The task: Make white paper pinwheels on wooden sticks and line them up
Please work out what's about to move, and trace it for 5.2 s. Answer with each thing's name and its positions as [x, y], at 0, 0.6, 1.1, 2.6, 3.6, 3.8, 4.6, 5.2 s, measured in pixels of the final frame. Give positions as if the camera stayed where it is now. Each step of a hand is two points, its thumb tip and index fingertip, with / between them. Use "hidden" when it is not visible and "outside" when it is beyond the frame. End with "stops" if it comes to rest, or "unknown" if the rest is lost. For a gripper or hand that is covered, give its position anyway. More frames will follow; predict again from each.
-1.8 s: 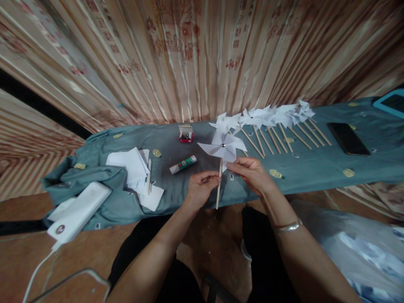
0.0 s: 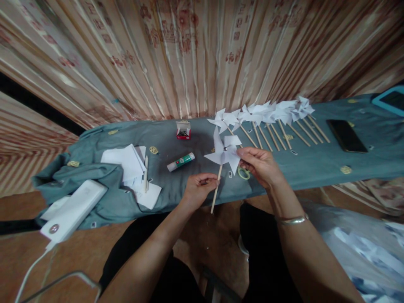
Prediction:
right hand: [237, 153]/[236, 154] [230, 156]/[230, 158] [226, 158]/[227, 164] [236, 153]/[238, 158] [229, 156]/[231, 164] [228, 156]/[229, 166] [232, 155]/[230, 167] [241, 152]/[243, 158]

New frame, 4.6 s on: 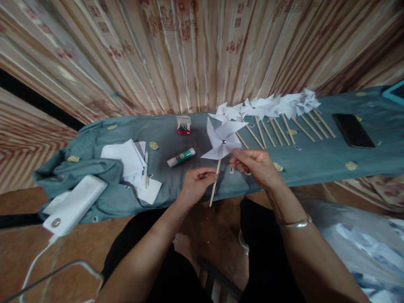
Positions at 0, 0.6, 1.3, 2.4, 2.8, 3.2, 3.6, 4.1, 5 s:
white paper pinwheel on wooden stick: [223, 149] [231, 155] [229, 153] [222, 151] [217, 148] [228, 159] [226, 158] [221, 155] [217, 150]
left hand: [220, 176]/[218, 173] [223, 182]/[223, 179] [221, 180]/[221, 176] [220, 178]/[219, 174] [216, 176]/[214, 171] [220, 185]/[220, 183] [218, 184]/[218, 182] [217, 181]/[216, 178] [217, 177]/[215, 173]
right hand: [233, 150]/[231, 162] [243, 147]/[245, 153] [239, 149]/[239, 154] [231, 151]/[231, 157] [245, 141]/[238, 157] [244, 144]/[243, 147] [238, 147]/[240, 150] [234, 149]/[236, 153] [227, 151]/[226, 152]

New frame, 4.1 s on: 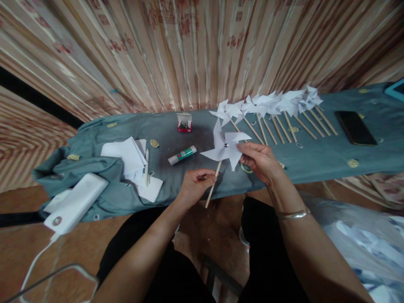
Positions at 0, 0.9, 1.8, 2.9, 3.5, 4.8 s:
white paper pinwheel on wooden stick: [224, 151] [220, 147] [214, 138] [218, 116] [218, 119] [219, 120]
left hand: [218, 178]/[218, 176] [218, 174]/[217, 171] [219, 166]/[217, 164] [207, 155]/[204, 147] [211, 160]/[212, 153] [228, 172]/[230, 168]
right hand: [236, 146]/[238, 151] [229, 148]/[227, 150] [222, 148]/[221, 154] [221, 145]/[223, 151] [221, 140]/[226, 140] [316, 143]/[329, 137]

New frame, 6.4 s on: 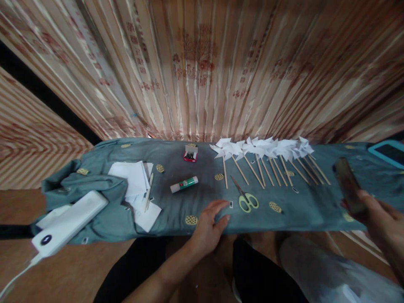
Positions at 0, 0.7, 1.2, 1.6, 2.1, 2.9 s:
black smartphone: [350, 187] [203, 204] [205, 207] [208, 210] stops
left hand: [229, 216]/[233, 206] [199, 188]/[206, 178] [194, 185]/[208, 181] [196, 188]/[210, 184] [197, 190]/[211, 185] [197, 190]/[213, 190]
right hand: [354, 191]/[354, 198] [209, 220]/[225, 195] [223, 222]/[220, 219] [211, 239]/[212, 231] [215, 230]/[214, 231] [209, 234]/[213, 232]

